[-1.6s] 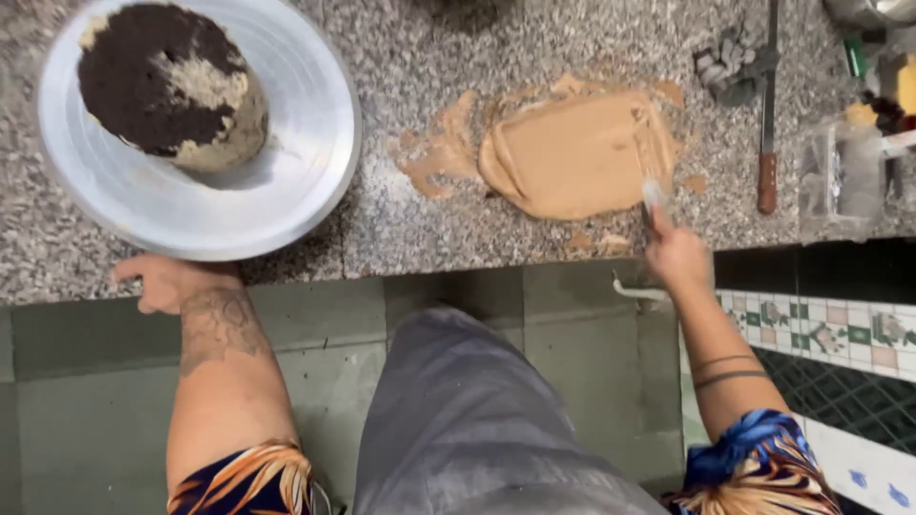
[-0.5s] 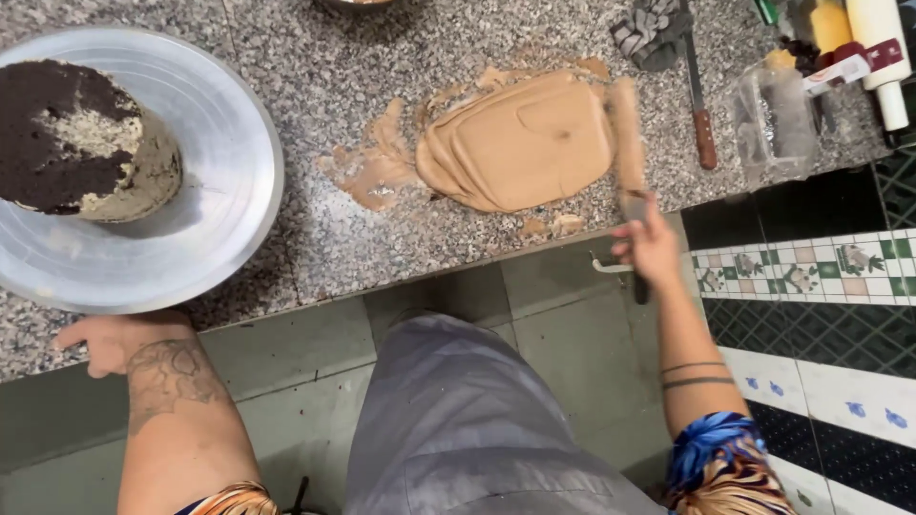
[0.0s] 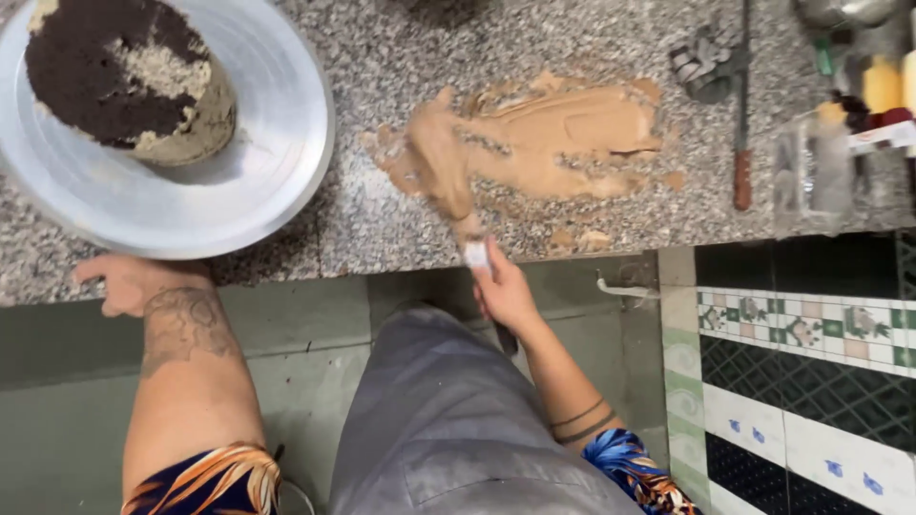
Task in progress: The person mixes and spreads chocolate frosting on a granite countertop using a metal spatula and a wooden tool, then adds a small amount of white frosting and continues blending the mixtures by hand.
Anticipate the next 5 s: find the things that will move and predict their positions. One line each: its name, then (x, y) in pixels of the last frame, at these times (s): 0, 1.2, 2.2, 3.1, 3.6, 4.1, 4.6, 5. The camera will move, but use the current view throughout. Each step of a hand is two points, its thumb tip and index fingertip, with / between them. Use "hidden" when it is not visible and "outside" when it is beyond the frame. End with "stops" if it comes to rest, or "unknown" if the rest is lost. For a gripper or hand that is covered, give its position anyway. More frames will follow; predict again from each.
metal icing spatula with black handle: (469, 236) (591, 181) (554, 250) (569, 232) (563, 209) (555, 228) (554, 158) (570, 211)
right hand: (479, 268)/(491, 230) (615, 236)/(602, 200) (558, 301)/(571, 268) (580, 270)/(590, 239) (562, 246)/(580, 218) (579, 275)/(576, 244) (576, 170)/(558, 140) (602, 259)/(589, 226)

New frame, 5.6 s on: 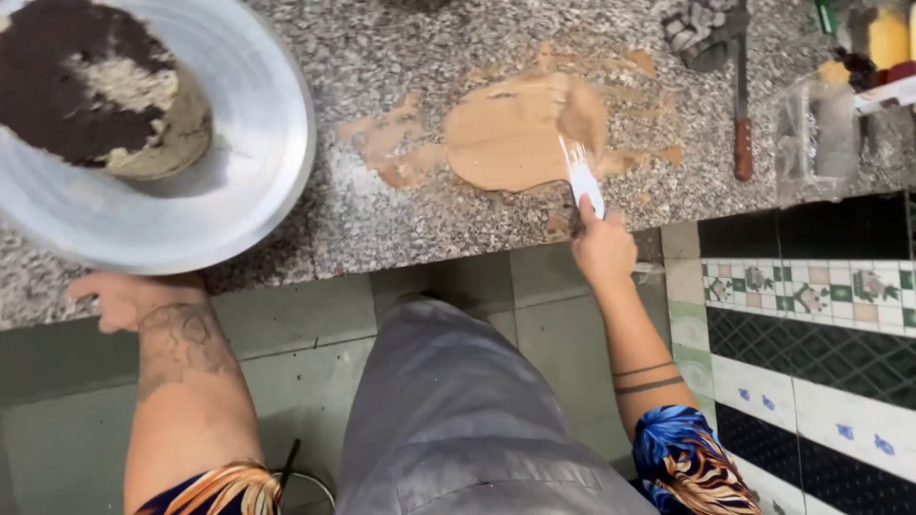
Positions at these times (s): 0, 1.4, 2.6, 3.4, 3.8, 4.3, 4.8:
metal icing spatula with black handle: (581, 177) (607, 186) (663, 220) (544, 202) (660, 181) (556, 191) (580, 234)
right hand: (571, 229)/(572, 196) (609, 237)/(615, 217) (654, 247)/(675, 217) (560, 255)/(557, 222) (649, 201)/(661, 174) (589, 235)/(571, 202) (597, 291)/(599, 258)

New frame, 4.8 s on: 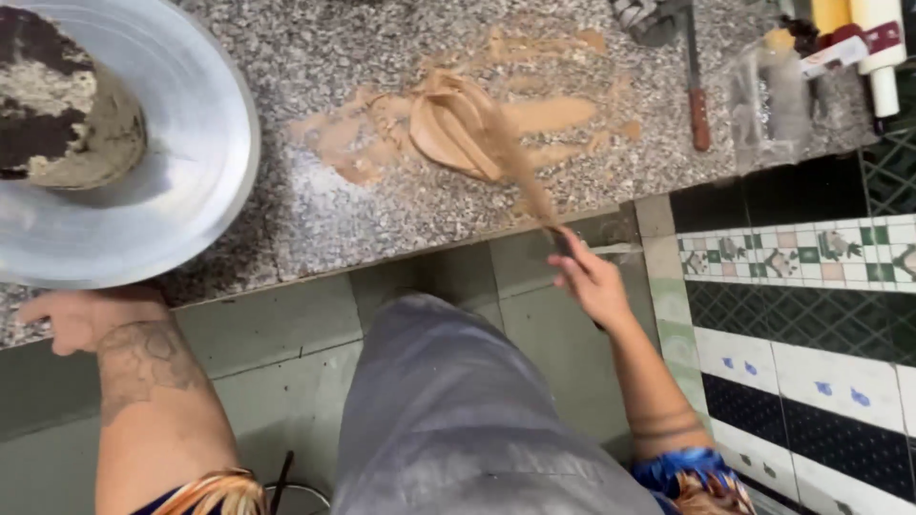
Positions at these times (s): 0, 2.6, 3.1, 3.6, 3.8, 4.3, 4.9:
metal icing spatula with black handle: (544, 212) (550, 201) (548, 354) (554, 312) (623, 283) (532, 230) (421, 269)
right hand: (565, 267)/(564, 235) (554, 257)/(543, 257) (570, 376)/(568, 382) (583, 356)/(584, 346) (621, 347)/(612, 343) (547, 292)/(551, 260) (451, 296)/(435, 260)

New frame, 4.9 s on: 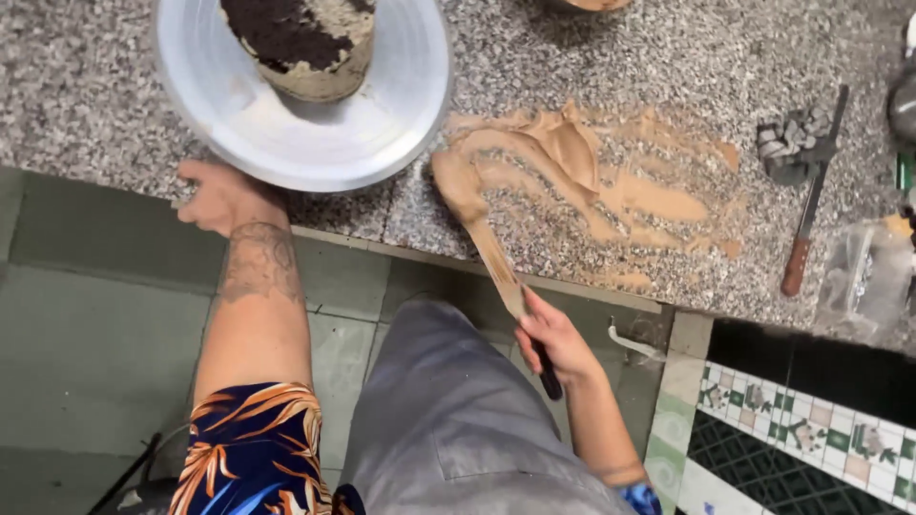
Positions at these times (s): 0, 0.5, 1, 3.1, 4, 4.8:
metal icing spatula with black handle: (505, 283) (604, 280) (583, 270) (638, 398) (607, 276) (666, 4)
left hand: (177, 168)/(199, 202) (182, 163)/(198, 198) (178, 174)/(199, 207) (129, 167)/(170, 188) (292, 318)/(298, 327) (253, 242)/(261, 244)
right hand: (525, 319)/(519, 280) (611, 315)/(621, 287) (582, 298)/(606, 273) (624, 442)/(649, 423) (596, 328)/(599, 313) (683, 34)/outside

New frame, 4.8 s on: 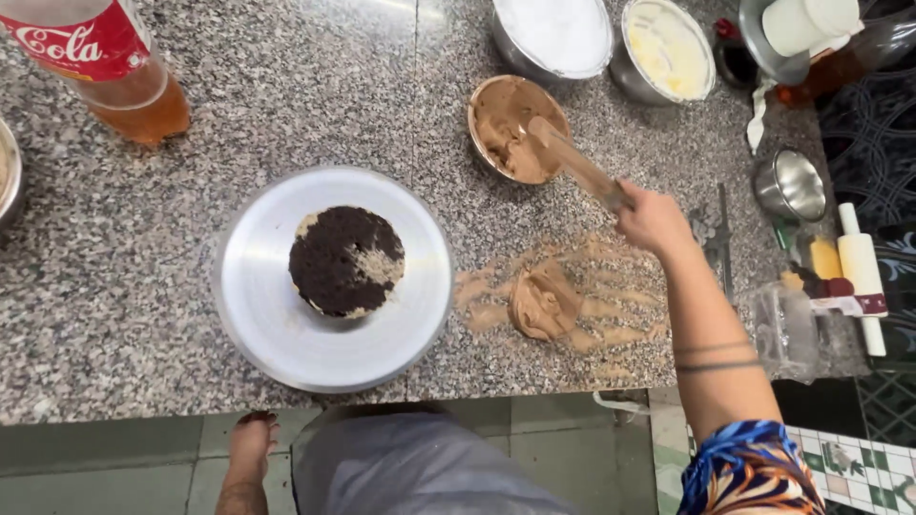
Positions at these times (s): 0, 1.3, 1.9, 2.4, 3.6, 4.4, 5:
metal icing spatula with black handle: (601, 186) (578, 342) (514, 361) (607, 362) (625, 354) (504, 387) (584, 377)
left hand: (268, 410)/(273, 408) (161, 382)/(161, 403) (174, 385)/(180, 410) (166, 392)/(173, 417) (173, 393)/(178, 417) (168, 388)/(174, 413) (168, 394)/(170, 416)
right hand: (619, 208)/(619, 176) (576, 387)/(574, 359) (525, 412)/(528, 381) (600, 384)/(598, 384) (617, 392)/(618, 369) (503, 415)/(517, 383) (596, 409)/(594, 389)

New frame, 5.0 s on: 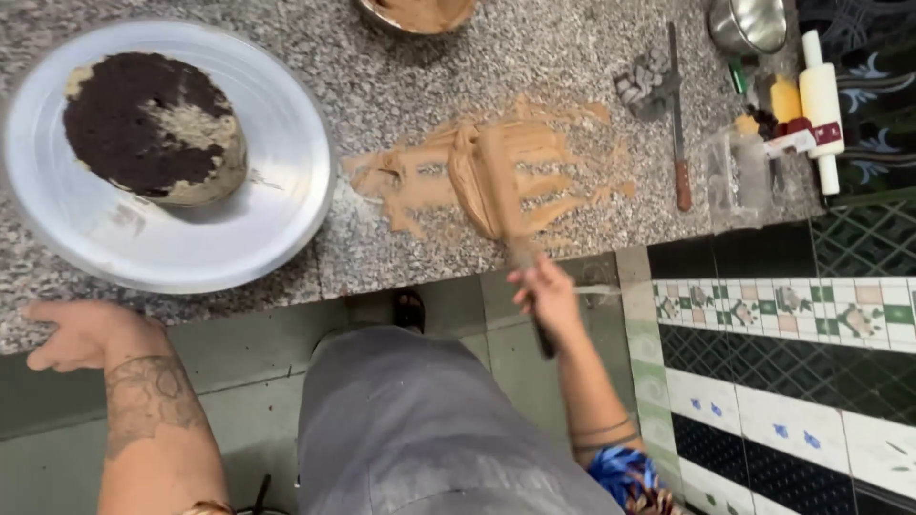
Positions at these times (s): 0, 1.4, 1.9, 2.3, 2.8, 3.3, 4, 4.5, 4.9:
metal icing spatula with black handle: (517, 243) (550, 269) (427, 247) (478, 232) (535, 215) (511, 249) (558, 217) (526, 248) (521, 223)
left hand: (24, 309)/(48, 335) (18, 303)/(44, 333) (11, 292)/(38, 332) (26, 302)/(48, 343) (24, 312)/(44, 347) (12, 315)/(42, 346) stops
right hand: (530, 273)/(529, 254) (568, 326)/(568, 292) (437, 274)/(442, 238) unknown

